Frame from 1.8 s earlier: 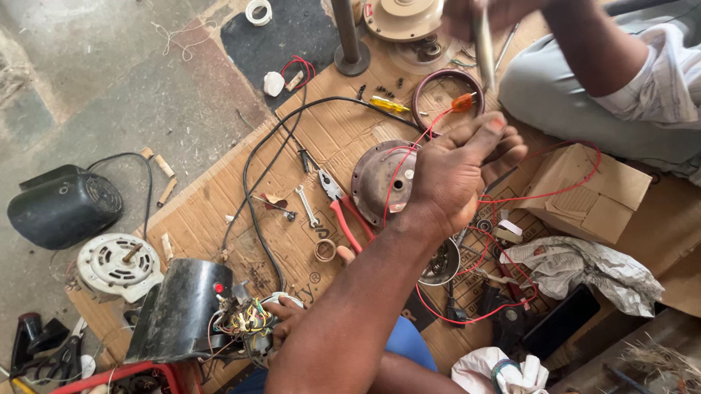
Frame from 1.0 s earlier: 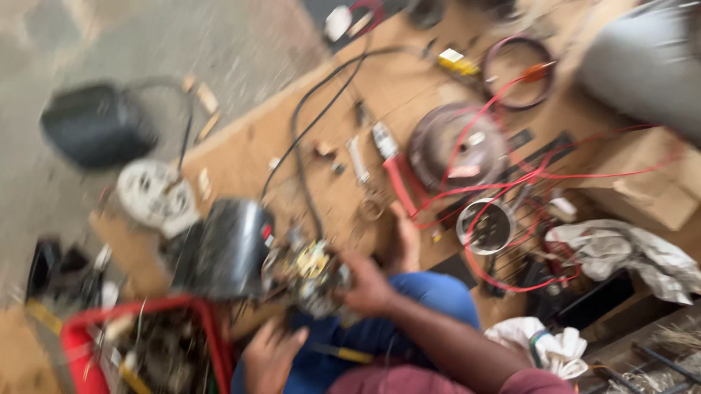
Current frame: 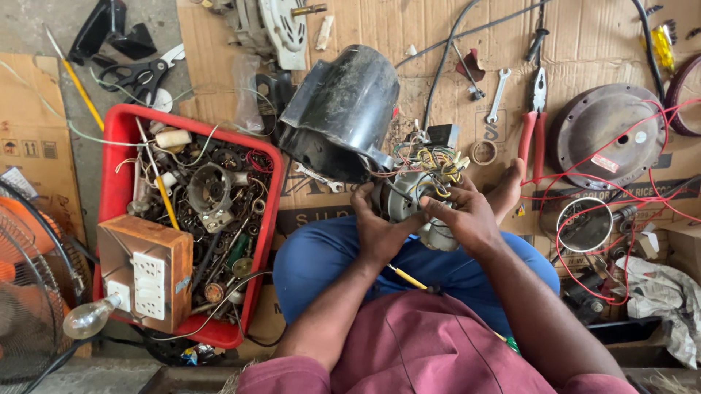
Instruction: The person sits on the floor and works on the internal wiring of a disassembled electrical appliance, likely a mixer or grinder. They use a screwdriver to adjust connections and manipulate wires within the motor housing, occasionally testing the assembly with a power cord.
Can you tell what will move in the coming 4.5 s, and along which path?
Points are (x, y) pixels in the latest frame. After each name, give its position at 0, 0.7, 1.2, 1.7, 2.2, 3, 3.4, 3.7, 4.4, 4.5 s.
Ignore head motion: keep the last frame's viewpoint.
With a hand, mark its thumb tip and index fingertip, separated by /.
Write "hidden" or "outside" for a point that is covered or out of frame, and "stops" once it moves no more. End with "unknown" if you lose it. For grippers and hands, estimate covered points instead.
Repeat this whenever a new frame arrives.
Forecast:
black plastic motor housing with red button: (342, 113) (342, 113) (342, 113) (342, 113) (350, 112) (598, 91) (610, 147) (626, 160) (627, 110) (632, 107)
small grey electric motor: (416, 206) (399, 211) (394, 213) (397, 211) (392, 215) (410, 209) (423, 207) (430, 207) (425, 204) (426, 203)
left hand: (424, 214)/(377, 184) (415, 225)/(384, 176) (416, 225)/(385, 175) (417, 223)/(389, 174) (420, 229)/(396, 179) (430, 232)/(405, 180) (434, 235)/(410, 180) (433, 235)/(408, 180) (431, 231)/(406, 177) (433, 229)/(405, 176)
right hand: (427, 202)/(424, 195) (446, 222)/(445, 212) (427, 206)/(428, 197) (444, 160)/(445, 153) (410, 156)/(403, 138) (626, 93)/(648, 52) (690, 107)/(699, 82) (700, 115)/outside outside outside

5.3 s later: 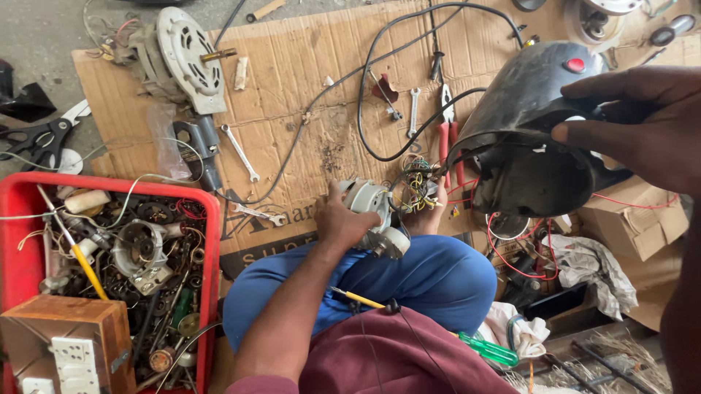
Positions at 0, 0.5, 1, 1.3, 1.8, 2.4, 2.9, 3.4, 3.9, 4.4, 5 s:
black plastic motor housing with red button: (531, 131) (518, 125) (518, 117) (509, 139) (520, 151) (535, 168) (524, 134) (544, 148) (536, 149) (538, 131) (526, 100)
small grey electric motor: (370, 210) (352, 214) stops
black capacitor with bundle of coloured wires: (419, 186) (421, 181) (434, 208) (384, 231) (396, 224) (397, 231) (417, 225) (418, 231) (407, 206) (399, 203) (454, 220)
left hand: (376, 218)/(331, 178) (431, 186)/(418, 186) (417, 207)/(419, 201) (382, 226)/(403, 196) (417, 188)/(393, 199) (390, 194)/(393, 183) (455, 245)/(437, 203) (421, 241)/(411, 217) (392, 212)/(372, 182) (380, 216)/(362, 185) (483, 292)/(470, 274)
right hand: (563, 130)/(575, 91) (538, 116)/(556, 82) (558, 117)/(570, 86) (552, 126)/(557, 104) (581, 136)/(592, 101) (601, 125)/(607, 95) (596, 136)/(594, 110) (618, 142)/(623, 128) (608, 142)/(616, 136) (602, 151)/(611, 152) (610, 106)/(614, 118)

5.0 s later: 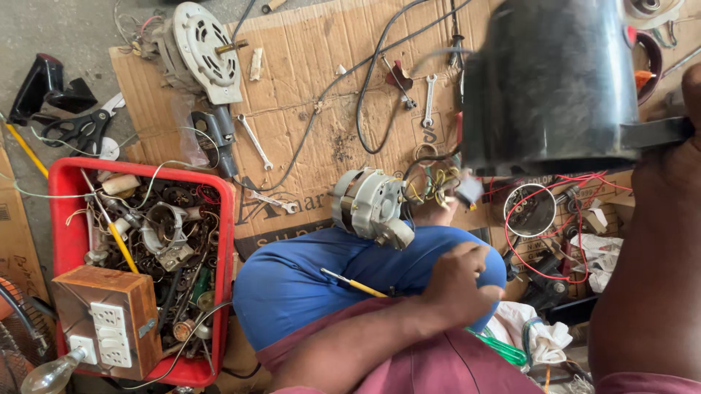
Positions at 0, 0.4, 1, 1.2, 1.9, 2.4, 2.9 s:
black plastic motor housing with red button: (553, 85) (515, 107) (546, 108) (548, 82) (506, 91) (501, 124) (510, 135)
black capacitor with bundle of coloured wires: (451, 186) (451, 186) (454, 196) (449, 186) (440, 179) (438, 204) (433, 204)
left hand: (499, 286)/(487, 268) (385, 165)/(392, 143) (420, 210)/(425, 191) (423, 202)/(429, 188) (462, 182)/(449, 164) (436, 180)/(442, 162) (430, 190)/(440, 170)
right hand: (655, 89)/(662, 103) (670, 81)/(674, 104) (672, 58)/(679, 78) (621, 62)/(642, 82) (540, 100)/(565, 64) (558, 51)/(564, 34) (583, 53)/(578, 46)

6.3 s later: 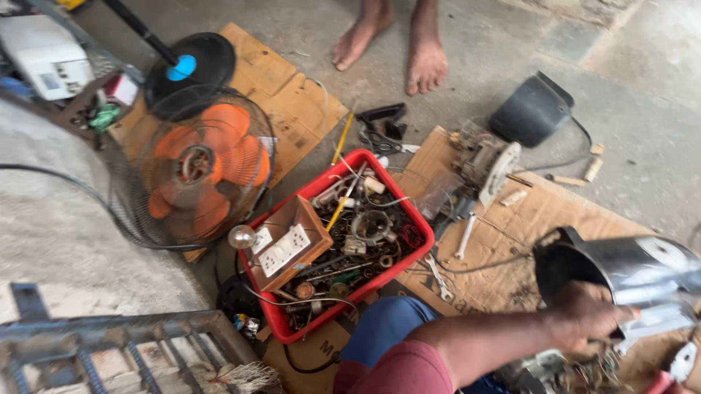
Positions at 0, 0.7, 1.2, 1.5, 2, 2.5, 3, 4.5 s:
black plastic motor housing with red button: (613, 279) (627, 289) (639, 307) stops
black capacitor with bundle of coloured wires: hidden (594, 384) outside outside outside outside outside outside
left hand: (643, 311)/(627, 316) (586, 337)/(578, 339) (613, 378)/(592, 349) outside/(589, 376) (599, 368)/(589, 375) (574, 383)/(570, 375) (576, 384)/(571, 370) (582, 371)/(578, 365)
right hand: (595, 367)/(591, 365) outside outside outside outside outside/(635, 393) outside outside

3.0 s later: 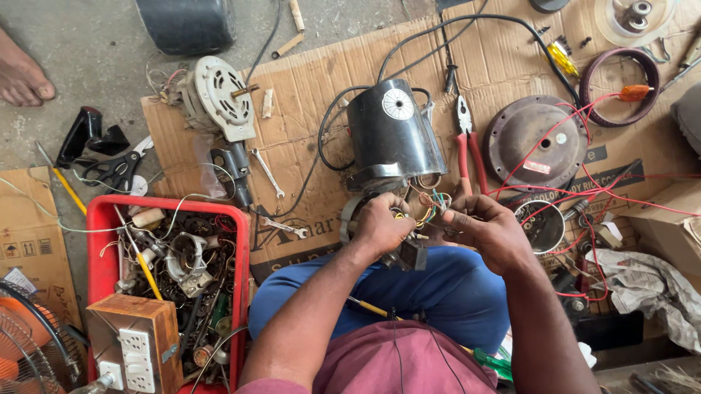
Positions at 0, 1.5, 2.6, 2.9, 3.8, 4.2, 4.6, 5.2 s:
small grey electric motor: (367, 224) (367, 224) (394, 227) (380, 224) (358, 240) (350, 243) (345, 238) (337, 243)
black capacitor with bundle of coloured wires: (416, 235) (426, 224) (455, 212) (452, 211) (338, 188) (327, 191) (336, 190) (328, 192)
left hand: (413, 219)/(406, 212) (409, 207)/(406, 203) (397, 240)/(371, 188) (387, 234)/(375, 191) (356, 256)/(338, 214) (348, 259)/(348, 228) (331, 252)/(339, 209) (351, 217)/(334, 196)
right hand: (452, 215)/(453, 209) (480, 199)/(485, 191) (457, 234)/(462, 194) (449, 226)/(457, 202) (345, 202)/(344, 182) (331, 202)/(330, 186) (342, 204)/(339, 188) (333, 206)/(333, 186)

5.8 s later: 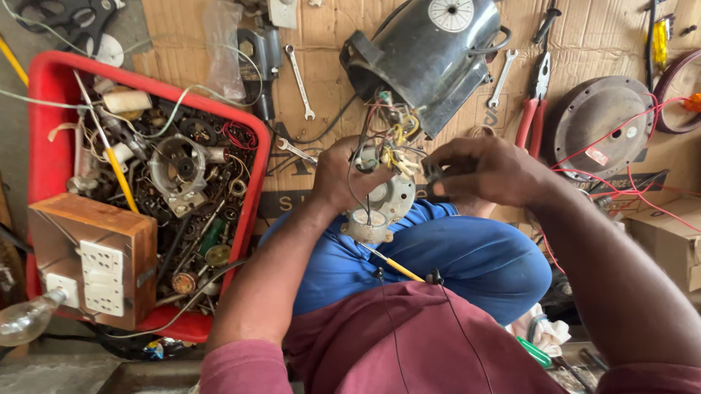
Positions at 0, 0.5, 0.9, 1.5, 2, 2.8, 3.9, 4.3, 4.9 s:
small grey electric motor: (381, 195) (380, 187) (382, 184) (380, 184) (382, 183) (386, 184) stops
black capacitor with bundle of coloured wires: (418, 166) (425, 180) (422, 182) (420, 184) (408, 193) (412, 186) (415, 184) (416, 184) (409, 182)
left hand: (393, 168)/(384, 146) (395, 178)/(381, 149) (393, 180)/(377, 147) (388, 177)/(376, 145) (387, 174)/(377, 145) (391, 181)/(386, 141) (413, 205)/(411, 184) (409, 206)/(400, 182) (413, 214)/(399, 180)
right hand: (442, 190)/(431, 166) (435, 210)/(439, 192) (425, 213)/(431, 204) (407, 213)/(417, 202) (412, 213)/(439, 200) (409, 200)/(432, 203) (408, 201)/(432, 202) (421, 215)/(428, 198) (421, 195)/(423, 181)

